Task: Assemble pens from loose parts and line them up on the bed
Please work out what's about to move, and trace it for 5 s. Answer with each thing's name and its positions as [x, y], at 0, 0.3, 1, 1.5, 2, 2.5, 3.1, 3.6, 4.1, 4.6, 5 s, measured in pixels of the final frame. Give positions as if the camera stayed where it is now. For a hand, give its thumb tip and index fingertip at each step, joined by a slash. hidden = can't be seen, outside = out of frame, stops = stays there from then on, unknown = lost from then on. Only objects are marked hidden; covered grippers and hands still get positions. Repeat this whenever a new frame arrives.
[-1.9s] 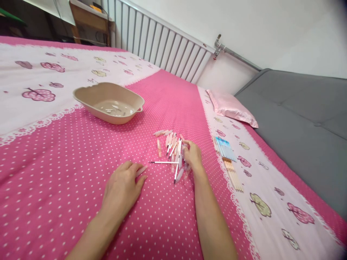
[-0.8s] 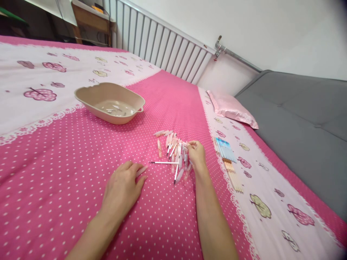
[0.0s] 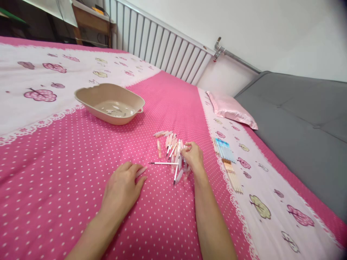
white pen refill: [164, 163] [164, 163] [164, 163] [164, 163] [164, 163] [164, 163] [161, 161] [159, 160] [172, 143] [177, 142] [179, 140]
translucent peach pen grip: hidden hidden hidden hidden [180, 145] [179, 140] [149, 154] [146, 155] [147, 160] [143, 156] [145, 162]
right hand: [183, 150]/[185, 145] [181, 147]/[183, 142] [176, 152]/[178, 142] [176, 152]/[178, 142] [177, 151]/[180, 141] [179, 138]/[181, 137] [151, 156]/[152, 151] [168, 160]/[164, 158] [172, 141]/[174, 133] [179, 138]/[194, 121] [182, 137]/[198, 121]

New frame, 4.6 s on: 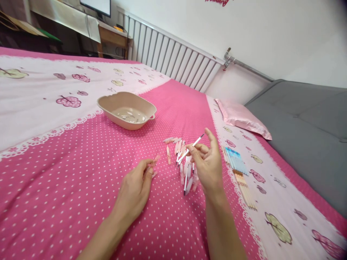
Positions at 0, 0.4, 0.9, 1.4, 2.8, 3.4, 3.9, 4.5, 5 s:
white pen refill: [190, 149] [193, 148] [180, 152] [176, 154] [156, 174] stops
translucent peach pen grip: [156, 160] [158, 166] [162, 169] [160, 170] [157, 185] stops
left hand: [152, 169]/[154, 163] [152, 170]/[155, 174] [155, 174]/[157, 181] [154, 175]/[158, 180] [152, 172]/[159, 168] [151, 172]/[156, 167] stops
right hand: [192, 145]/[207, 129] [195, 145]/[211, 129] [182, 149]/[196, 130] [178, 151]/[193, 132] [171, 161]/[170, 154] [198, 157]/[196, 154] [195, 156]/[193, 153] [200, 156]/[203, 150] [186, 157]/[183, 153]

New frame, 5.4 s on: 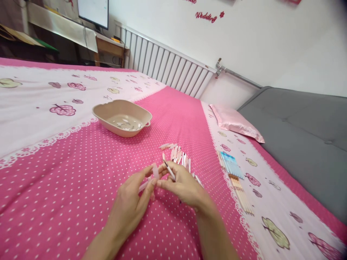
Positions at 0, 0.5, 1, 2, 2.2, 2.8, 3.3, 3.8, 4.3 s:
white pen refill: [170, 170] [165, 168] [174, 173] [165, 173] [167, 171] [163, 174] [161, 175] [152, 171] [144, 160]
pale pink pen grip: [156, 171] [148, 173] [151, 176] [153, 177] [154, 177] [151, 179] [153, 179] [147, 176] [142, 171]
left hand: [155, 180]/[155, 169] [151, 178]/[152, 172] [153, 181]/[154, 173] [154, 180]/[155, 173] [154, 180]/[155, 173] [154, 181]/[156, 174] [155, 182]/[158, 176] [149, 179]/[151, 178] [145, 173]/[145, 168]
right hand: [154, 182]/[157, 177] [166, 169]/[157, 170] [173, 165]/[167, 163] [175, 174]/[161, 172] [177, 173]/[162, 170] [173, 173]/[160, 164] [178, 179]/[156, 160] [173, 181]/[155, 156] [193, 161]/[186, 153]

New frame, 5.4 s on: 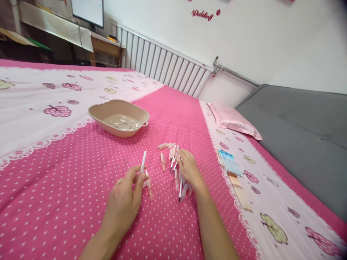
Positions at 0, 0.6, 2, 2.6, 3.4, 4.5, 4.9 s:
white pen refill: [144, 161] [145, 162] [147, 163] [154, 168] [158, 169] [154, 173] [155, 171]
pale pink pen grip: [142, 172] [143, 172] [144, 172] [147, 178] stops
pale pink pen barrel: hidden [184, 154] [181, 148] [177, 150] [173, 152] [163, 159] [166, 157]
left hand: [145, 174]/[145, 169] [146, 175]/[146, 171] [147, 176]/[147, 172] [150, 180]/[152, 175] [150, 182]/[154, 176] [151, 180]/[153, 188] [150, 181]/[154, 186]
right hand: [180, 159]/[176, 150] [175, 161]/[184, 145] [187, 144]/[178, 149] [176, 152]/[171, 148] [171, 155]/[166, 151] [161, 162]/[156, 160] [165, 159]/[159, 157]

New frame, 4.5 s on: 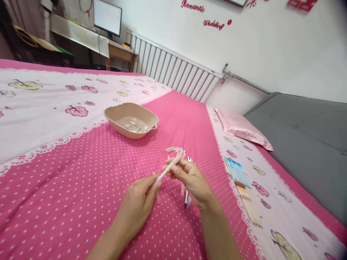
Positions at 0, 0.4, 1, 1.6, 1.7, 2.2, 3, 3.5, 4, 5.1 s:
white pen refill: [163, 175] [164, 173] [160, 168] [164, 171] [166, 174] [169, 174] [187, 164] [188, 163] [183, 173] [166, 166]
pale pink pen grip: [157, 181] [158, 180] [156, 176] [155, 181] [155, 183] [156, 178] [158, 173] [158, 173] [168, 185] [163, 179]
pale pink pen barrel: [173, 162] [177, 160] [192, 156] hidden hidden hidden hidden hidden hidden hidden
left hand: [161, 181]/[161, 190] [159, 182]/[162, 188] [158, 181]/[159, 175] [160, 182]/[161, 179] [161, 183]/[162, 180] [159, 179]/[155, 176] [159, 176]/[153, 173] [159, 177]/[153, 174] [168, 189]/[168, 180] [168, 186]/[167, 182]
right hand: [171, 165]/[166, 162] [175, 163]/[170, 160] [189, 159]/[190, 157] [178, 167]/[175, 156] [173, 172]/[169, 161] [177, 173]/[176, 171] [201, 162]/[199, 160] [202, 162]/[201, 160] [188, 168]/[186, 168] [201, 183]/[199, 180]

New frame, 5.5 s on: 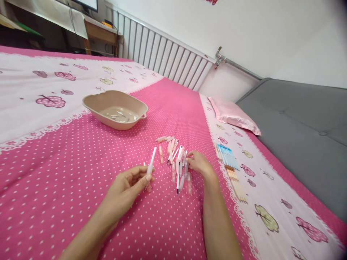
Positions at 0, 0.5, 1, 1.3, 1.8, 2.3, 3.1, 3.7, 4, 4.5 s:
white pen refill: [153, 156] [154, 156] [153, 156] [153, 157] [156, 157] [161, 163] [164, 169] [160, 167] stops
pale pink pen grip: [150, 169] [150, 169] [150, 170] [149, 170] [150, 171] [154, 174] [157, 179] stops
pink pen barrel with clip: hidden hidden [184, 154] [184, 148] [172, 146] [172, 151] [174, 152] [169, 151] stops
left hand: [156, 175]/[156, 172] [156, 176]/[155, 172] [156, 176]/[155, 172] [155, 176]/[155, 172] [155, 177]/[157, 174] [158, 181]/[160, 179] [160, 185]/[164, 183] [159, 182]/[164, 181] [157, 182]/[162, 189] [159, 184]/[161, 187]
right hand: [188, 159]/[187, 158] [180, 154]/[184, 155] [179, 155]/[182, 155] [181, 150]/[181, 151] [177, 151]/[173, 148] [181, 153]/[174, 150] [172, 155]/[169, 148] [163, 162]/[160, 156] [162, 164]/[159, 158] [160, 164]/[160, 159]

